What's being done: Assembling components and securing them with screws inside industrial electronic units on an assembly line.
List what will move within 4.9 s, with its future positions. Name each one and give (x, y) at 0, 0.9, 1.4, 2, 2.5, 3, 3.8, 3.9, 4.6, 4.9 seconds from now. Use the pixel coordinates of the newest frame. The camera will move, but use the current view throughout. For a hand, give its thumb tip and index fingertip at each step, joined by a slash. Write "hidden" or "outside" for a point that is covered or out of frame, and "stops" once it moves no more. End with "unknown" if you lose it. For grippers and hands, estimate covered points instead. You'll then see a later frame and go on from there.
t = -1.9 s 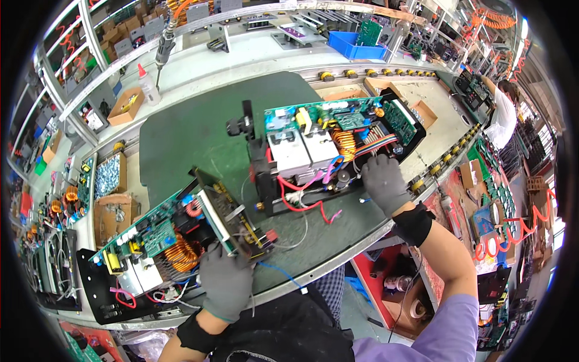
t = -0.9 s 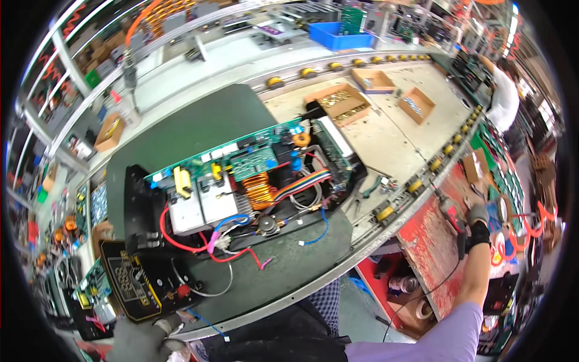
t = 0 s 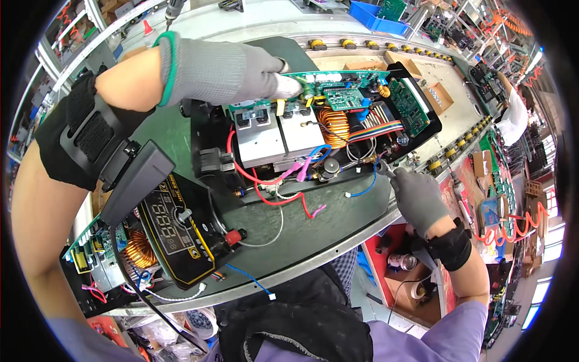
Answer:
open electronic unit with black chassis: (312, 131) (314, 135) (258, 199) stops
steel combination wrench: (389, 172) (389, 168) (269, 272) (261, 256) (287, 276) (263, 283) (282, 301) (283, 301) (274, 293) (273, 293)
left hand: (291, 91)/(274, 72) (282, 83)/(278, 73) (100, 193)/(107, 146) (92, 256)/(78, 217) (94, 254)/(83, 223) (95, 253)/(82, 219) (96, 265)/(80, 229) (96, 264)/(80, 229) (98, 263)/(83, 227) (91, 260)/(77, 220)
right hand: (395, 182)/(400, 179) (393, 174)/(399, 175) (277, 284)/(282, 273) (263, 265)/(271, 259) (261, 261)/(275, 254) (237, 264)/(250, 267) (238, 263)/(252, 272) (239, 261)/(256, 270) (242, 255)/(251, 260) (243, 253)/(247, 257)

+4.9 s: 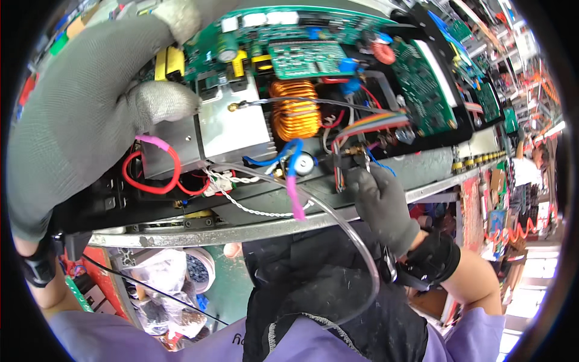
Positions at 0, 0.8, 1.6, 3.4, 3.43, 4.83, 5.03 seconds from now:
open electronic unit with black chassis: (477, 91) (477, 91) (477, 91) (455, 85) (446, 84) (523, 90) (523, 90)
open electronic unit with yellow-trimmed display panel: (267, 118) (288, 113) (229, 127) (227, 141) (227, 141) (441, 119) (464, 106)
steel combination wrench: (377, 222) (370, 217) (471, 199) hidden hidden hidden hidden
left hand: (151, 107)/(200, 11) (338, 214)/(359, 182) (305, 183)/(312, 158) (52, 247)/(25, 231) (41, 225)/(21, 214) (360, 90)/(372, 96) (414, 72)/(422, 82)
right hand: (358, 170)/(350, 180) (368, 220)/(352, 218) (477, 211)/(473, 204) (465, 130)/(477, 125) (459, 127)/(470, 121) (460, 151)/(458, 141) (487, 130)/(487, 131)

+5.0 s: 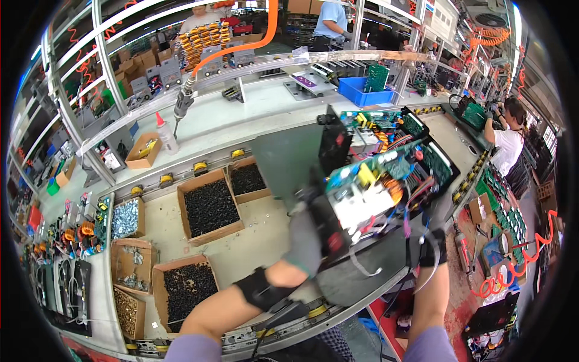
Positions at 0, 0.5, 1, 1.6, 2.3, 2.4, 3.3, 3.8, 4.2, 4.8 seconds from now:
open electronic unit with yellow-trimmed display panel: (380, 195) (458, 152) stops
dark green conveyor pallet: (317, 181) (393, 177) (420, 155) hidden hidden hidden (424, 147) stops
white conveyor pallet: (81, 276) (81, 276) (81, 276) (82, 297) (125, 299) (138, 294) (233, 254) stops
black L-shaped chassis with fan: (47, 282) (47, 282) (47, 282) (47, 282) (47, 282) (47, 282) (166, 320) (109, 289) (153, 267) (144, 272)
black L-shaped chassis with fan: (72, 290) (72, 290) (72, 290) (72, 290) (72, 290) (72, 290) (261, 285) (320, 303) (309, 260) (319, 276)
left hand: (301, 204)/(321, 201) (306, 261)/(308, 255) (112, 317)/(105, 309) (128, 315)/(120, 318) (195, 313)/(174, 305) (223, 314)/(203, 302) (207, 339)/(192, 309) (111, 323)/(102, 296) (154, 266)/(136, 251) (284, 279)/(275, 279)
right hand: (434, 184)/(437, 180) (400, 244)/(405, 232) (423, 220)/(427, 208) (396, 262)/(397, 254) (392, 260)/(392, 253) (390, 259)/(391, 253) (299, 320)/(294, 287) (352, 256)/(347, 255) (338, 219)/(342, 201) (348, 238)/(352, 219)

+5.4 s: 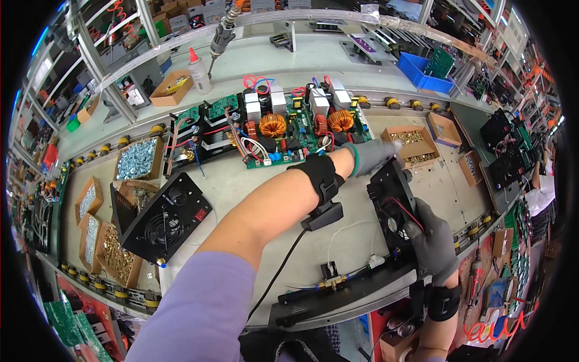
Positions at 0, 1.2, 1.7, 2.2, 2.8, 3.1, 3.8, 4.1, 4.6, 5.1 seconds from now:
black L-shaped chassis with fan: (385, 253) (370, 211) (342, 182) stops
green power board with heatsinks and copper coil: (337, 116) (333, 95) (266, 173) (306, 283) (283, 286) (282, 288) (289, 291) (287, 293) (296, 290) (307, 285)
left hand: (399, 147)/(393, 168) (330, 280)/(346, 251) (232, 171)/(237, 150) (274, 284)/(273, 276) (259, 266)/(258, 248) (257, 282)/(255, 255) (267, 287)/(262, 258) (206, 261)/(186, 230) (275, 322)/(278, 312) (272, 318)/(271, 308)
right hand: (411, 227)/(415, 199) (347, 81)/(356, 63) (372, 192)/(364, 94) (325, 279)/(311, 255) (285, 286)/(279, 281) (286, 297)/(279, 292) (293, 268)/(286, 251) (301, 272)/(289, 253) (285, 335)/(282, 324) (290, 325)/(287, 322)

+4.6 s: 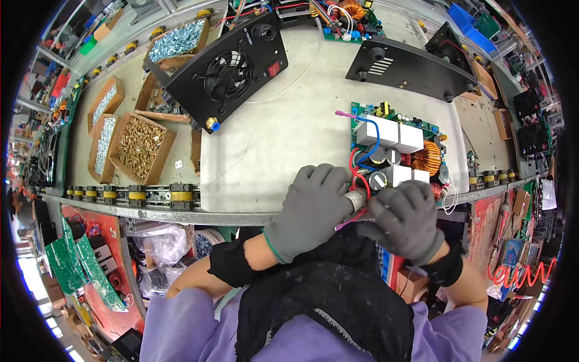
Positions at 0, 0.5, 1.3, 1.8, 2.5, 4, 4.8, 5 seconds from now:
black L-shaped chassis with fan: (224, 75) (224, 75) (224, 75) (222, 77) (246, 82) (302, 80) (259, 40) (259, 40)
green power board with heatsinks and copper coil: (398, 152) (404, 154) (406, 143) (462, 143) (451, 121) stops
green power board with heatsinks and copper coil: (349, 16) (349, 16) (349, 16) (349, 16) (349, 16) (374, 10) (333, 152) (312, 162)
left hand: (347, 211)/(357, 195) (344, 205)/(346, 191) (350, 144)/(301, 79) (168, 66)/(154, 55) (327, 74)/(305, 51) (268, 119)/(283, 93) (235, 163)/(240, 146) (245, 177)/(248, 168)
right hand: (365, 225)/(372, 203) (367, 214)/(369, 206) (358, 182)/(360, 154) (474, 183)/(478, 168) (480, 193)/(479, 192) outside (373, 157)/(333, 85) (336, 159)/(307, 117)

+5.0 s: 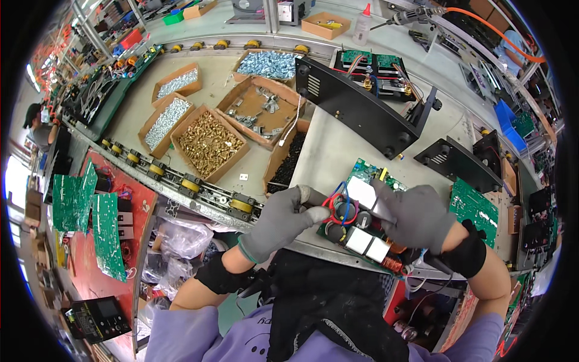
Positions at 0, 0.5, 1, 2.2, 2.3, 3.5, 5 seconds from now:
green power board with heatsinks and copper coil: (371, 217) (368, 219) (364, 221) (366, 222) (367, 222) (370, 218) (388, 207)
left hand: (325, 213)/(325, 206) (308, 191)/(305, 181) (304, 187)/(302, 163) (312, 178)/(306, 155) (316, 178)/(310, 155) (33, 144)/(41, 125) (481, 197)/(479, 173)
right hand: (391, 220)/(381, 182) (359, 216)/(356, 197) (357, 217)/(348, 208) (332, 166)/(330, 163) (332, 166)/(332, 163) (361, 208)/(346, 180) (409, 216)/(415, 195)

